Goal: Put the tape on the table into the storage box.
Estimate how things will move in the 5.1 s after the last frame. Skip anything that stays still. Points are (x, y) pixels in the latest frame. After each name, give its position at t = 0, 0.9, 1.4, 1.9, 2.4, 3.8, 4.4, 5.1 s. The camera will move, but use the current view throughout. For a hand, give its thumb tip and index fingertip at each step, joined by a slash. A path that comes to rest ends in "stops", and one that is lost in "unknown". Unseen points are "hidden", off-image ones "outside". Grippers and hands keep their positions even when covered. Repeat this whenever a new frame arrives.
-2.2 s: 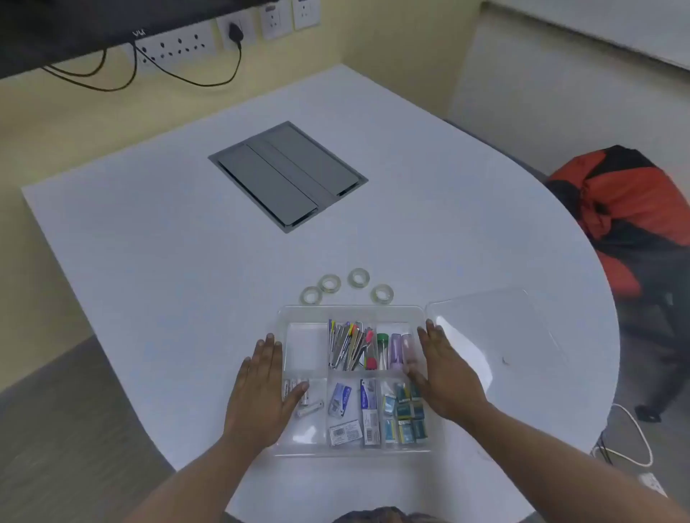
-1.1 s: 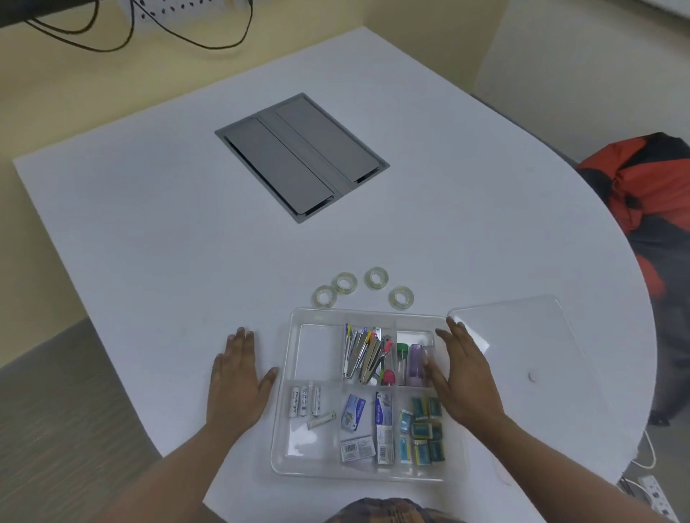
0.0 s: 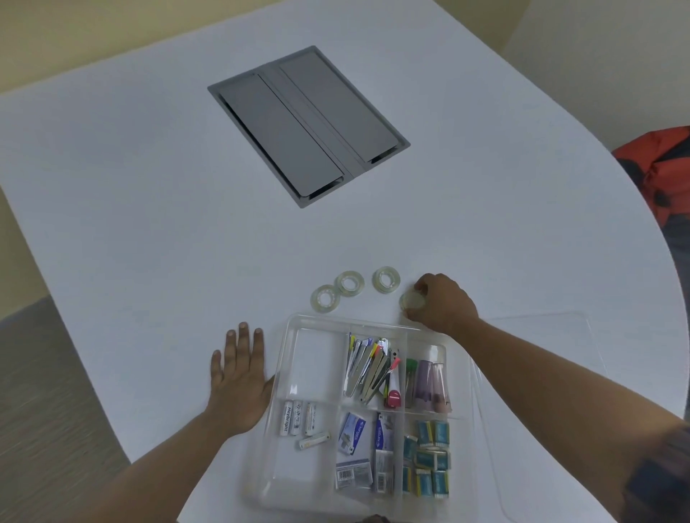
clear tape roll: (412, 301) (325, 377) stops
clear tape roll: (386, 279) (386, 279) (386, 279) (386, 279) (386, 277) (310, 374) stops
left hand: (274, 370)/(253, 331) (279, 368)/(251, 329) (280, 369)/(251, 330) (275, 368)/(250, 330) (276, 367)/(251, 331) (276, 371)/(252, 330) (305, 293)/(295, 287) (336, 303)/(326, 289)
right hand: (404, 312)/(418, 290) (335, 372)/(322, 358) (321, 358)/(319, 345) (387, 288)/(380, 261) (384, 290)/(387, 261) (373, 351)/(379, 322) (404, 356)/(416, 315) (403, 357)/(415, 318)

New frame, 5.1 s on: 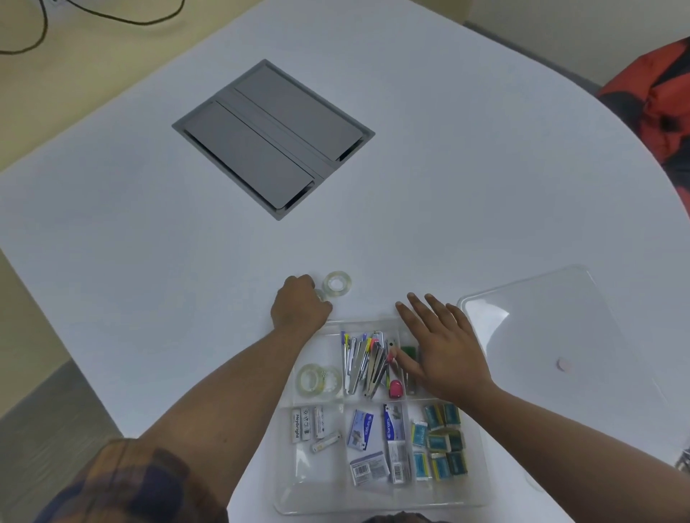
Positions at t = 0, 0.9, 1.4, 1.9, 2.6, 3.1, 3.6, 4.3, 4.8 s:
clear tape roll: (320, 295) (319, 361) (316, 355) (314, 349) (314, 349) hidden hidden hidden hidden
clear tape roll: (337, 284) (337, 284) (337, 284) (339, 282) (325, 277) (315, 349) (320, 346) (314, 349) (314, 349)
left hand: (324, 306)/(313, 293) (326, 378)/(323, 368) (321, 317)/(316, 316) (342, 294)/(334, 265) (329, 293)/(326, 282) (318, 362)/(317, 350) (313, 354)/(314, 364) (268, 365)/(255, 352) (277, 431)/(253, 386)
right hand: (395, 346)/(403, 305) (395, 346)/(404, 308) (395, 346)/(403, 308) (395, 344)/(403, 308) (394, 344)/(402, 308) (395, 346)/(403, 309) (395, 346)/(403, 309) (393, 343)/(400, 307) (326, 382)/(311, 375)

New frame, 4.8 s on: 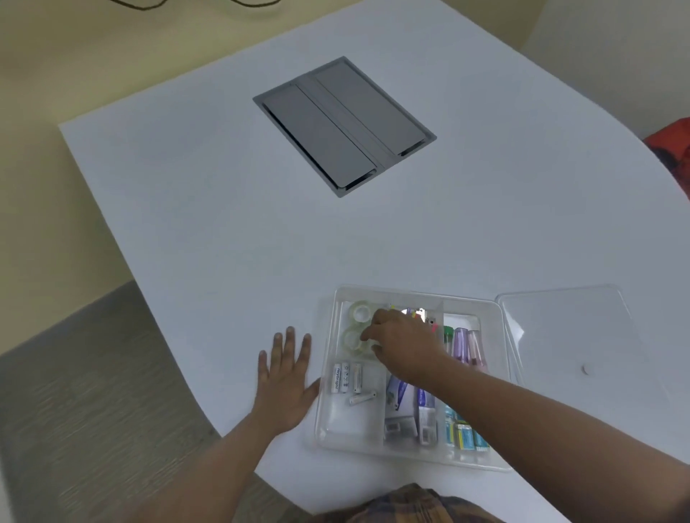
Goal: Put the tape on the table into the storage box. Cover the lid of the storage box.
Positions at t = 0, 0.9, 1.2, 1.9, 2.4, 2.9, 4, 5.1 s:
clear tape roll: (354, 340) (359, 344) (359, 344) (384, 346) stops
clear plastic lid: (582, 369) (582, 369) (582, 369) (582, 369) (587, 370) (603, 297) (435, 394) (404, 370)
left hand: (321, 377)/(301, 336) (322, 382)/(301, 334) (321, 382)/(301, 334) (314, 345)/(298, 317) (463, 374)/(448, 325) (481, 342)/(466, 290) (352, 364)/(339, 331) (348, 344)/(323, 295)
right hand: (374, 341)/(360, 333) (392, 342)/(386, 350) (393, 350)/(387, 355) (524, 376)/(519, 363) (554, 454)/(551, 448) outside/(688, 359) (551, 364)/(552, 354) (497, 367)/(505, 347)

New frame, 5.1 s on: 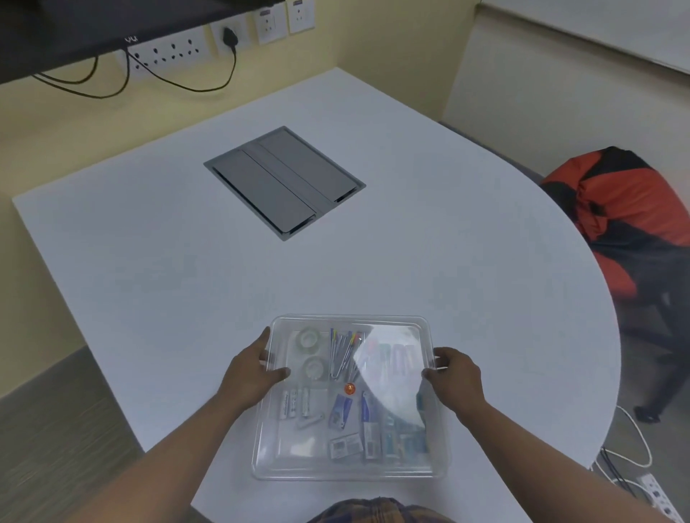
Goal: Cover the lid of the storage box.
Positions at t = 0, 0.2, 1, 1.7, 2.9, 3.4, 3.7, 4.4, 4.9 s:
clear plastic lid: (350, 390) (350, 391) (349, 391) (360, 387) (356, 380) (360, 357) stops
clear compartment storage box: (351, 394) (351, 394) (351, 394) (351, 394) (356, 389) (361, 366) stops
left hand: (291, 369)/(267, 327) (291, 370)/(266, 330) (264, 366)/(271, 376) (277, 362)/(276, 364) (310, 390)/(280, 313) (312, 373)/(297, 312) (304, 446)/(300, 349) (294, 437)/(300, 345) (308, 390)/(296, 307)
right hand: (426, 373)/(432, 355) (424, 367)/(431, 352) (418, 372)/(436, 362) (434, 371)/(441, 366) (396, 394)/(421, 315) (399, 385)/(410, 313) (439, 444)/(423, 346) (431, 421)/(420, 345) (413, 370)/(423, 298)

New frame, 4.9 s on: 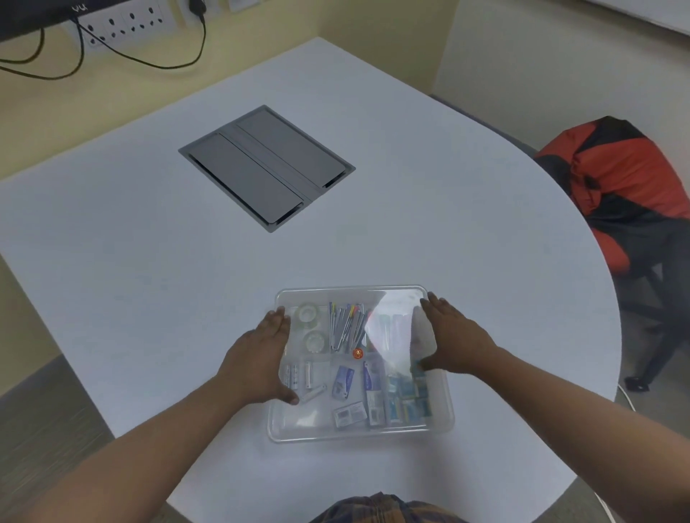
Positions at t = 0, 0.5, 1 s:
left hand: (304, 395)/(286, 307) (300, 390)/(283, 297) (325, 349)/(282, 289)
right hand: (413, 367)/(422, 290) (408, 368)/(426, 284) (396, 355)/(420, 281)

